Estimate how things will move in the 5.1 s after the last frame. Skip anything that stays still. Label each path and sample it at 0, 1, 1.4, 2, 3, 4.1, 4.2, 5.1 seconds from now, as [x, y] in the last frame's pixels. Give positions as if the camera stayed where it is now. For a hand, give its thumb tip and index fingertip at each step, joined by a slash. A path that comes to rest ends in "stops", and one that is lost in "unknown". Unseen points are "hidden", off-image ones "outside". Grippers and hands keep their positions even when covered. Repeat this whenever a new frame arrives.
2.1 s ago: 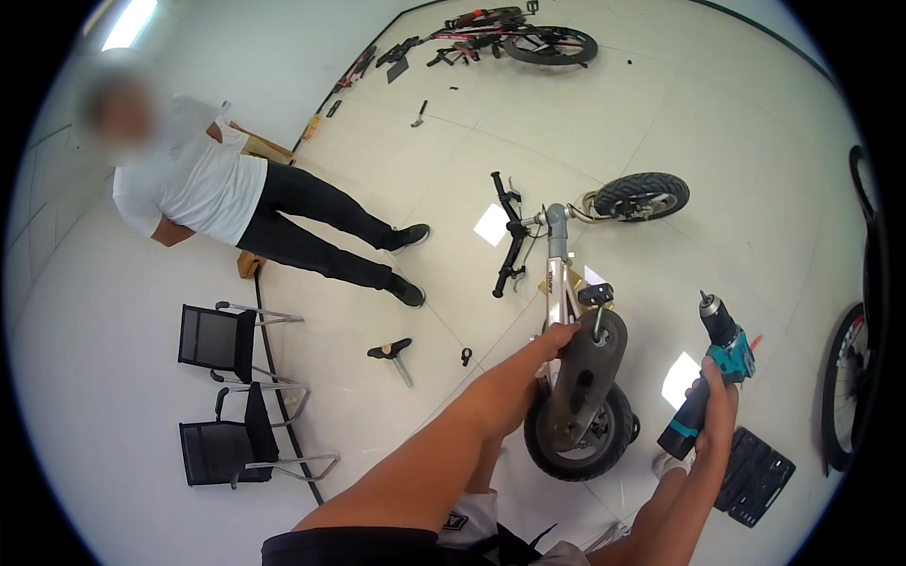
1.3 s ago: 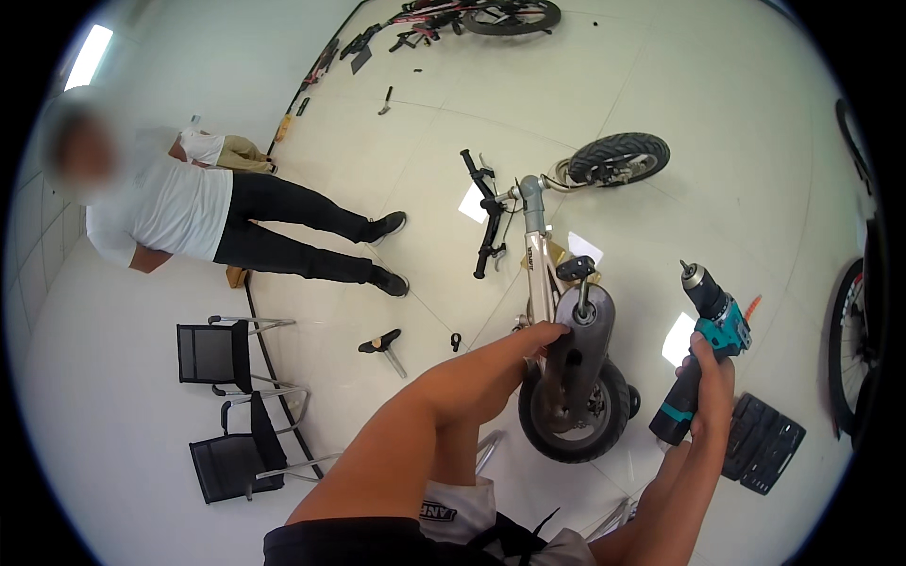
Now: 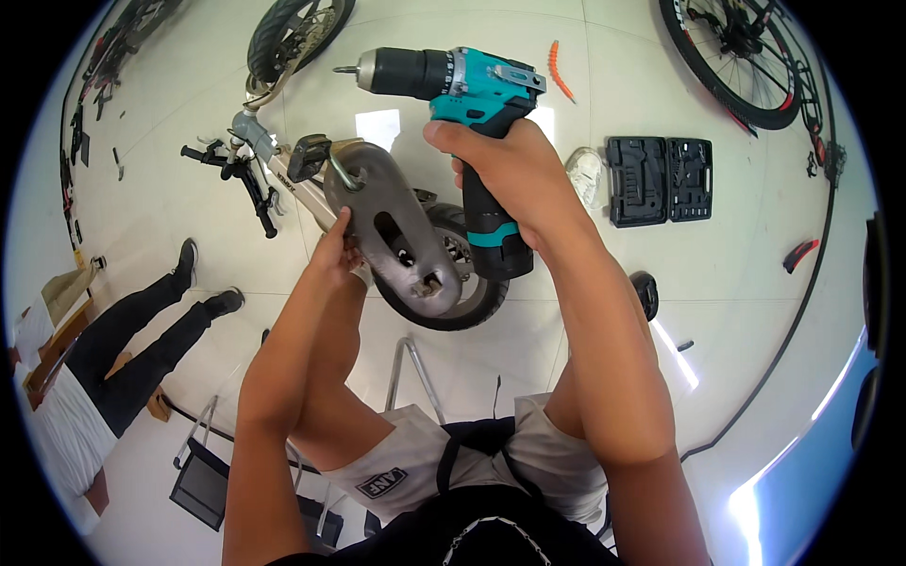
teal and black cordless drill: [474, 105] [474, 106] [470, 104] [480, 119] [517, 104] [595, 109] [563, 102] [556, 100]
smoky gray plastic chain guard: [392, 229] [331, 228] [336, 200] stops
left hand: [345, 208]/[359, 225] [292, 189]/[308, 198] [258, 201]/[250, 193] [286, 214]/[285, 212] [378, 266]/[386, 229] [324, 213]/[325, 219] [325, 209]/[328, 219] [328, 196]/[351, 196]
right hand: [439, 136]/[452, 156] [435, 142]/[449, 156] [430, 143]/[450, 163] [436, 144]/[453, 161] [465, 124]/[485, 128] [573, 106]/[573, 123] [545, 105]/[558, 124] [533, 124]/[546, 135]

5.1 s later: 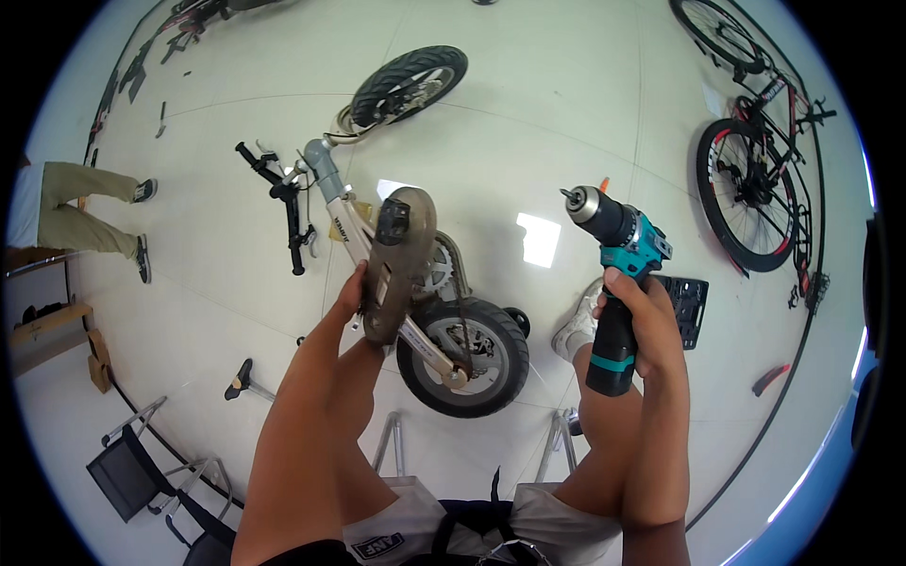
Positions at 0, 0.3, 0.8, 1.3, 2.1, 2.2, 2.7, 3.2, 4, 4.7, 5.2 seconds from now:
teal and black cordless drill: [627, 255] [621, 255] [614, 251] [614, 251] [635, 240] [632, 242] [650, 256] [655, 255] [661, 258] [650, 257] [624, 253]
smoky gray plastic chain guard: [396, 265] [399, 266] [422, 287] [418, 295] [452, 359] [462, 356] [560, 341] [566, 345] [593, 361] [542, 324] [532, 319]
small silver child's bicycle: [357, 246] [356, 243] [366, 253] [357, 259] [395, 250] [401, 246] [503, 266] [499, 278] [507, 292] stops
left hand: [363, 260]/[380, 266] [361, 259]/[377, 267] [374, 273]/[388, 289] [367, 286]/[364, 298] [406, 277]/[366, 282] [415, 284]/[375, 282] [504, 303]/[476, 293] [498, 304]/[466, 296] [492, 348]/[459, 288] [502, 355]/[467, 302] [507, 357]/[468, 310]
right hand: [611, 271]/[608, 277] [601, 269]/[598, 276] [587, 261]/[585, 270] [595, 256]/[587, 258] [623, 235]/[614, 239] [616, 239]/[609, 244] [633, 257]/[628, 258] [638, 255]/[629, 261] [638, 259]/[631, 264] [631, 259]/[625, 266] [599, 262]/[598, 272]

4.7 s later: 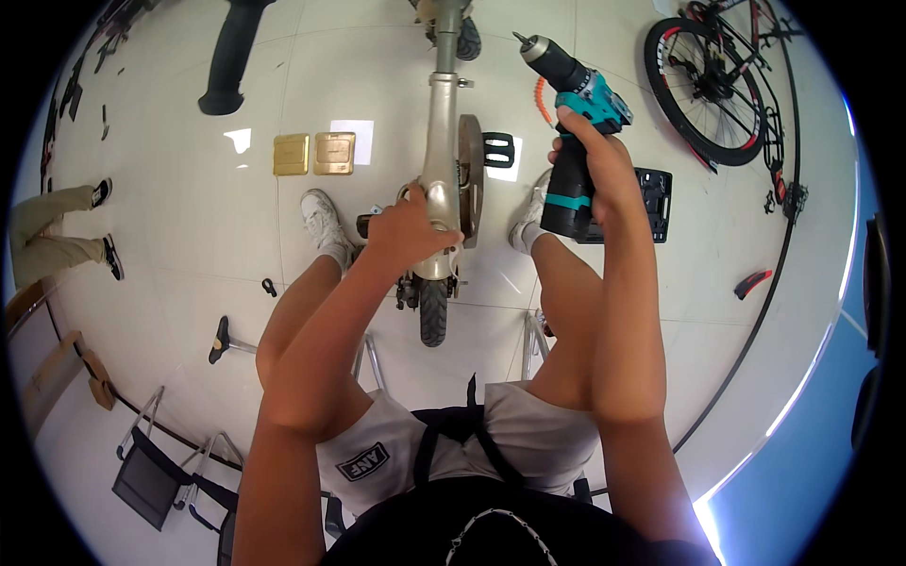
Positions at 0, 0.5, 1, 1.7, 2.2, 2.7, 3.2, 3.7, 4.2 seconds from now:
teal and black cordless drill: [583, 113] [554, 110] [553, 114] [568, 104] [644, 135] [618, 115] [599, 110] [569, 112] [548, 131]
left hand: [454, 240]/[412, 195] [459, 241]/[415, 202] [453, 243]/[415, 214] [425, 186]/[418, 189] [428, 198]/[410, 185] [428, 206]/[416, 187] [429, 211]/[417, 188] [437, 207]/[426, 190] [460, 234]/[430, 228]
right hand: [561, 113]/[560, 127] [527, 120]/[532, 135] [524, 125]/[532, 139] [547, 124]/[553, 132] [651, 121]/[629, 112] [623, 102]/[600, 101] [583, 101]/[560, 90] [571, 93]/[536, 97] [536, 114]/[527, 112]

